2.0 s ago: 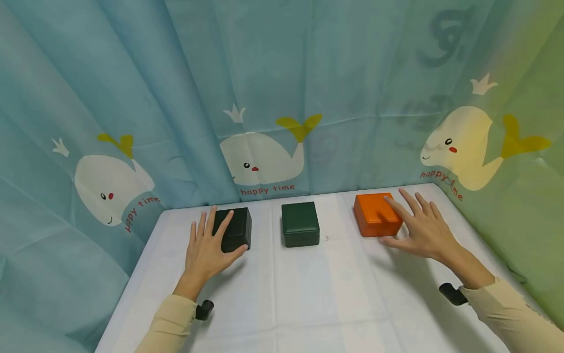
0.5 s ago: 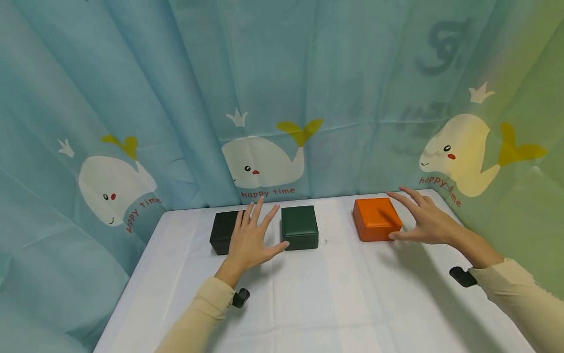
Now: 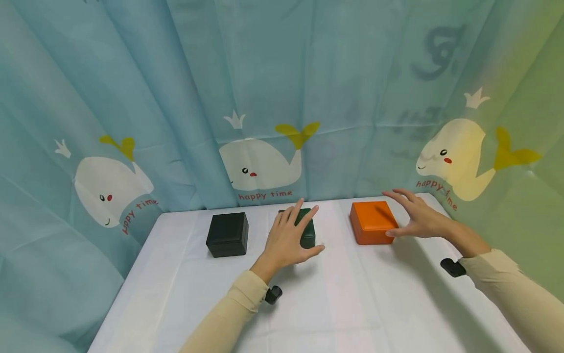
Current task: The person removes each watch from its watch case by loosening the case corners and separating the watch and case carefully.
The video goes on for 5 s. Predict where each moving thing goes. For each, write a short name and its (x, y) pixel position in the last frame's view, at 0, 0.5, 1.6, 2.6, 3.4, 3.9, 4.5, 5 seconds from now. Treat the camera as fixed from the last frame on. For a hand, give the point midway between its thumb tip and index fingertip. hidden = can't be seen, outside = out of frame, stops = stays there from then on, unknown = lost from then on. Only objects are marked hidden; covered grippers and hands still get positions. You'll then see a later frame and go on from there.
left hand: (321, 227) (351, 229) (359, 226) stops

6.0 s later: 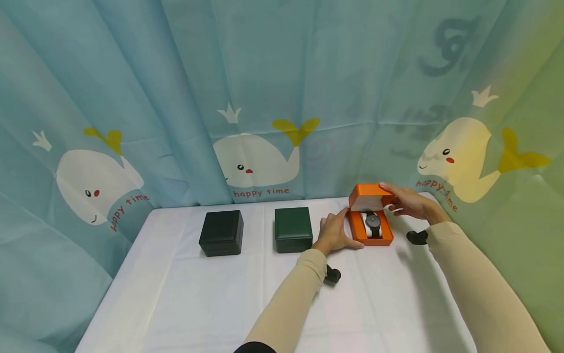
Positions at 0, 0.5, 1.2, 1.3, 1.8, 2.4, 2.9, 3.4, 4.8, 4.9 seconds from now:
right hand: (381, 193) (382, 191) (385, 188) (389, 187) (397, 195) (395, 210) (386, 220) (382, 223) stops

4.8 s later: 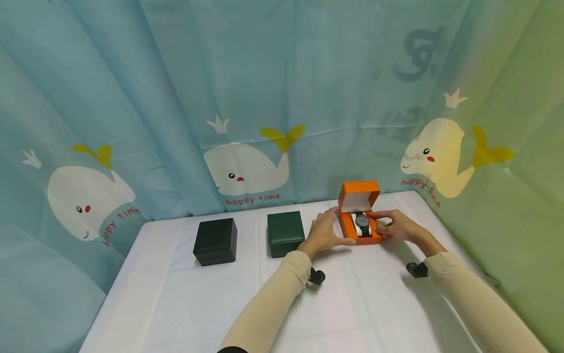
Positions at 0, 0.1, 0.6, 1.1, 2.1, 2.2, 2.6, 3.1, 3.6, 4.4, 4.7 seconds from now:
left hand: (348, 224) (349, 223) (354, 226) (359, 223) (361, 225) (361, 224) (361, 224) (363, 217) (363, 215) (362, 219) (361, 220)

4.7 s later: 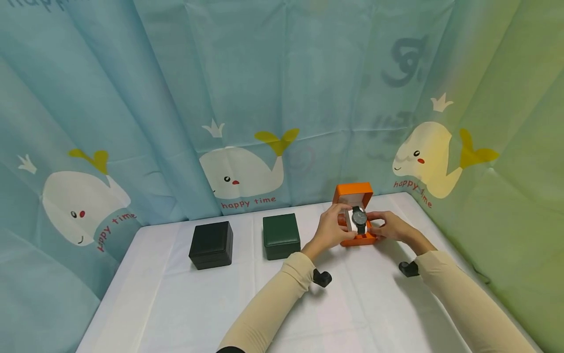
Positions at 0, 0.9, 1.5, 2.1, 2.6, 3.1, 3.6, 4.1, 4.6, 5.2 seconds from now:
right hand: (366, 224) (371, 219) (370, 220) (367, 216) (361, 213) (357, 217) (356, 220) (358, 217) (364, 215) (367, 214)

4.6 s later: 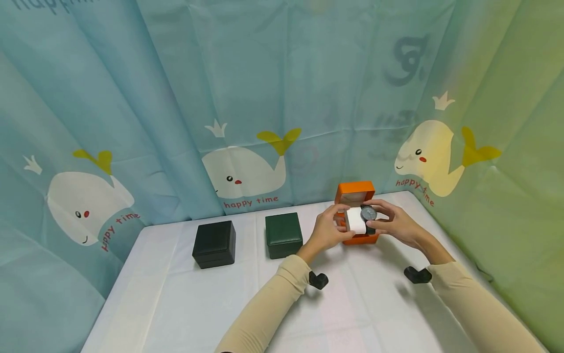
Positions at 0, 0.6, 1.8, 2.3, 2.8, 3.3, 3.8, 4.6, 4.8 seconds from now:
black wristwatch: (369, 217) (373, 217) (372, 224) (374, 229) (376, 240) (374, 256) (374, 261) stops
right hand: (366, 214) (369, 213) (370, 221) (374, 228) (376, 237) (375, 254) (374, 260) stops

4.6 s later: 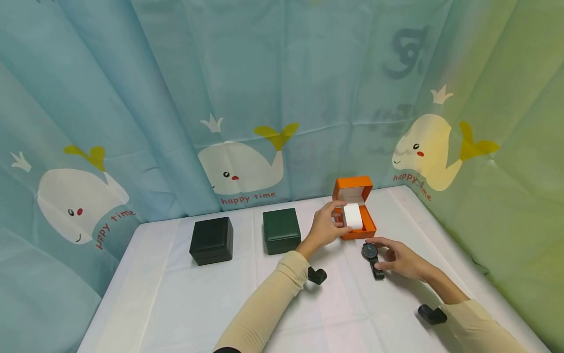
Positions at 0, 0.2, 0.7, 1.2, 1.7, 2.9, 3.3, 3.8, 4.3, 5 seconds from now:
right hand: (370, 255) (370, 256) (371, 257) (372, 251) (377, 242) (378, 239) (379, 240) stops

